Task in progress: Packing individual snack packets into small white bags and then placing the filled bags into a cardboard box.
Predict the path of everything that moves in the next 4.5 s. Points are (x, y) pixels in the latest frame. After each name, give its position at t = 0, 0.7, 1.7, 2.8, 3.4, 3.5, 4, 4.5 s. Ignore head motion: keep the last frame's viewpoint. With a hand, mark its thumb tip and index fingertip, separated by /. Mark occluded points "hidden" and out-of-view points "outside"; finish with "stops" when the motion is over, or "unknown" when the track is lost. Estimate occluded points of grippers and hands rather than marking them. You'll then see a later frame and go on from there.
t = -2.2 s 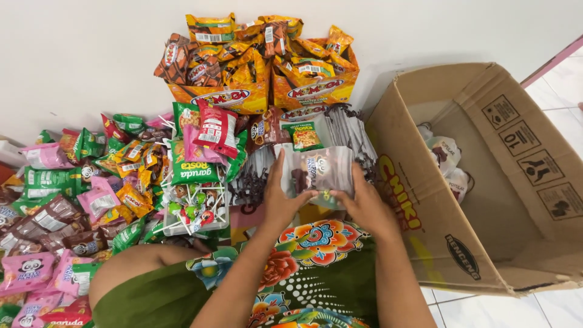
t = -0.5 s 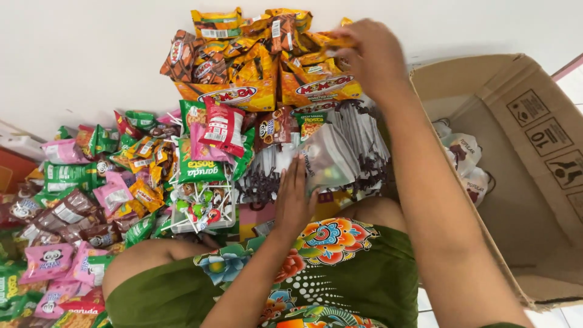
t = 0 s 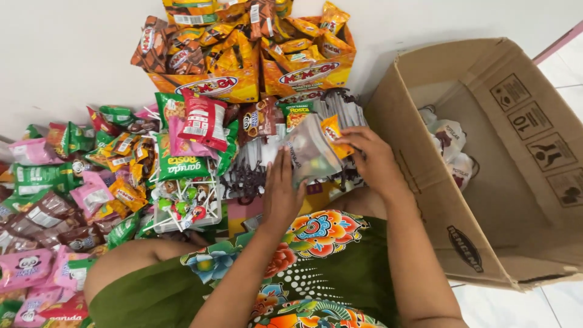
white drawstring bag with bear print: (312, 151) (303, 151) (297, 159) (314, 133) (302, 142) stops
orange Momogi snack packet: (335, 136) (324, 156) (318, 161) (317, 115) (302, 130) (302, 130) (311, 131) (315, 128)
green lollipop: hidden (236, 193) (305, 144) hidden hidden hidden (299, 132) (300, 126)
left hand: (305, 181)/(289, 147) (227, 196)/(210, 176) (188, 192)/(166, 175) (287, 93)/(292, 94) (280, 102)/(276, 90) (278, 103)/(274, 90) (244, 115)/(246, 102) (277, 124)/(278, 122)
right hand: (353, 151)/(337, 142) (245, 184)/(240, 177) (325, 162)/(324, 160) (344, 139)/(342, 126) (346, 147)/(326, 140) (347, 145)/(330, 139) (367, 144)/(355, 135) (338, 126)/(335, 105)

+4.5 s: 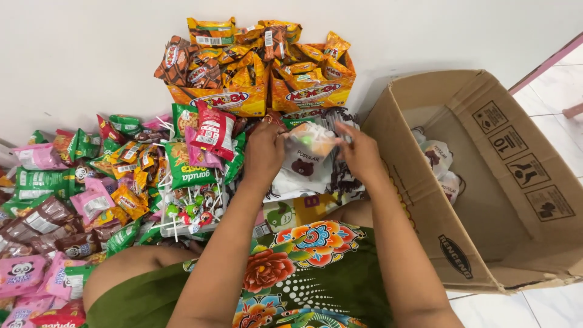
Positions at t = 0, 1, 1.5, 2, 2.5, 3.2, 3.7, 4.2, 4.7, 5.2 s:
white drawstring bag with bear print: (308, 151) (324, 155) (481, 127) (440, 127) (424, 127) stops
white drawstring bag with bear print: hidden hidden hidden hidden hidden (333, 141) (340, 174) (288, 201) (294, 195) (306, 198)
green Garuda Rosta packet: (301, 121) (301, 121) (301, 121) (301, 121) (301, 121) (301, 121) (301, 121) (301, 121) (305, 134) (324, 140)
green lollipop: (305, 139) (325, 136) (514, 106) hidden hidden hidden hidden hidden hidden hidden
left hand: (284, 138)/(284, 135) (316, 156)/(302, 124) (407, 156)/(411, 120) (438, 178)/(444, 160) (373, 187)/(382, 171) (293, 204)/(297, 181) (297, 206)/(287, 178) (292, 168)/(300, 159) (293, 164)/(293, 157) (307, 166)/(306, 166)
right hand: (340, 140)/(338, 122) (338, 152)/(345, 149) (522, 126)/(527, 125) (473, 142)/(476, 144) (452, 121)/(457, 99) (346, 147)/(351, 147) (388, 160)/(385, 155) (312, 175)/(304, 163) (322, 146)/(316, 129) (340, 158)/(339, 149)

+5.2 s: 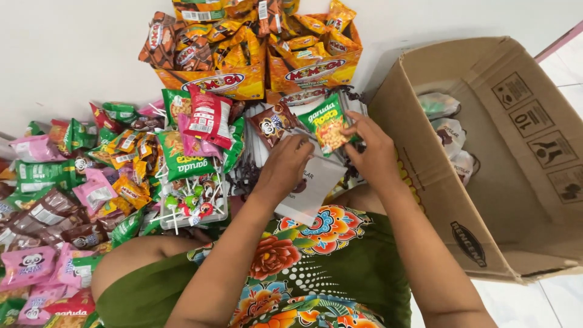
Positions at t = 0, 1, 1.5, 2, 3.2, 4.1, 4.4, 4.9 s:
white drawstring bag with bear print: (310, 187) (294, 178) (294, 174) (280, 180) (345, 168) (329, 152) stops
green Garuda Rosta packet: (327, 125) (339, 142) (312, 173) (294, 175) hidden hidden hidden hidden
brown Hello Panda packet: (274, 123) (274, 123) (274, 123) (288, 108) hidden hidden hidden hidden
left hand: (310, 153)/(309, 153) (329, 163)/(324, 158) (308, 170)/(302, 164) (289, 173)/(281, 171) (353, 164)/(363, 153) (297, 180)/(317, 159) (293, 177)/(307, 152) (297, 177)/(313, 155)
right hand: (345, 143)/(344, 134) (334, 162)/(351, 134) (322, 158)/(322, 161) (288, 128)/(297, 86) (357, 161)/(349, 136) (361, 144)/(361, 131) (355, 154)/(358, 131) (353, 160)/(370, 135)

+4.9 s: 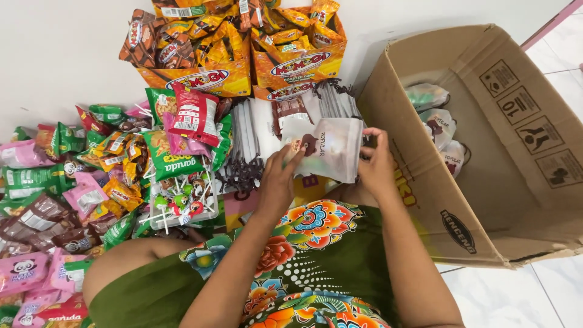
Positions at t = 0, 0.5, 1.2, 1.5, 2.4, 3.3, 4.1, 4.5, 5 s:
white drawstring bag with bear print: (323, 149) (328, 158) (325, 156) (313, 142) (295, 131) (300, 126) stops
brown Hello Panda packet: hidden (325, 152) (325, 153) (303, 139) (281, 123) (286, 123) stops
orange Momogi snack packet: hidden hidden hidden hidden hidden (370, 71) (321, 121) stops
left hand: (289, 174)/(304, 151) (296, 155)/(280, 134) (295, 155)/(276, 133) (304, 158)/(261, 123) (209, 156)/(195, 150) (267, 170)/(259, 154) (294, 186)/(291, 160) (207, 191)/(200, 181) (182, 196)/(182, 190)
right hand: (344, 154)/(361, 129) (354, 166)/(351, 157) (335, 174)/(346, 163) (328, 154)/(324, 152) (313, 107)/(324, 85) (381, 71)/(389, 58) (353, 111)/(343, 100) (282, 152)/(281, 141) (196, 192)/(181, 180)

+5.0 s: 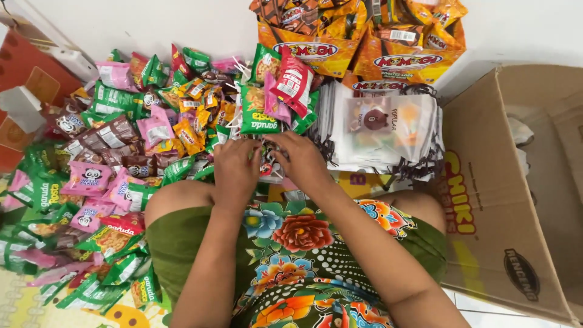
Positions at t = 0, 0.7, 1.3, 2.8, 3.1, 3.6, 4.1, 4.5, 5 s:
white drawstring bag with bear print: (384, 123) (384, 123) (393, 123) (393, 120) (386, 119) (382, 119) (464, 120) outside (531, 142)
orange Momogi snack packet: (409, 120) (409, 120) (413, 123) (403, 112) (395, 112) (388, 106) (482, 105) hidden hidden
red lollipop: (270, 157) (459, 132) hidden hidden hidden hidden hidden hidden hidden
left hand: (258, 152)/(260, 147) (354, 167)/(352, 138) (376, 168)/(390, 134) (394, 56)/(398, 62) (367, 50)/(381, 59) (344, 65)/(351, 75) (437, 156)/(421, 116) (552, 172)/(561, 134) (541, 184)/(557, 162)
right hand: (273, 153)/(265, 137) (462, 130)/(470, 123) (421, 127)/(430, 123) (451, 116)/(450, 113) (456, 124)/(448, 125) (395, 138)/(420, 109) (467, 147)/(517, 111) outside outside

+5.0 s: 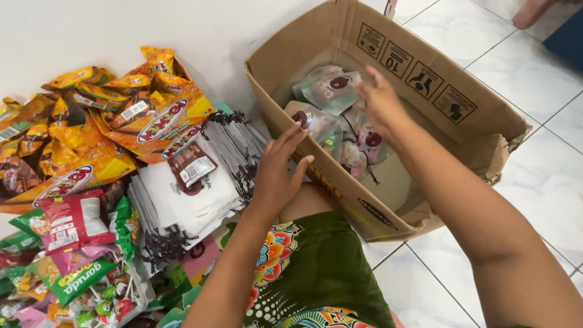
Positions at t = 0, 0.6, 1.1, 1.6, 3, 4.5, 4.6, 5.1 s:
white drawstring bag with bear print: hidden hidden (198, 189) (213, 157) (196, 206) (202, 202) (189, 191) (184, 198)
brown Hello Panda packet: (192, 168) (192, 168) (192, 168) (192, 168) (192, 168) (221, 184) (218, 175) hidden
left hand: (312, 157)/(308, 132) (207, 241)/(201, 228) (198, 259)/(190, 245) (211, 244)/(204, 227) (190, 216)/(189, 214) (210, 199)/(207, 202) (216, 199)/(213, 200) (177, 209)/(172, 201)
right hand: (356, 81)/(371, 70) (229, 198)/(213, 175) (215, 178)/(207, 166) (233, 130)/(222, 126) (207, 175)/(190, 163) (227, 196)/(218, 185) (229, 188)/(221, 177) (208, 209)/(210, 191)

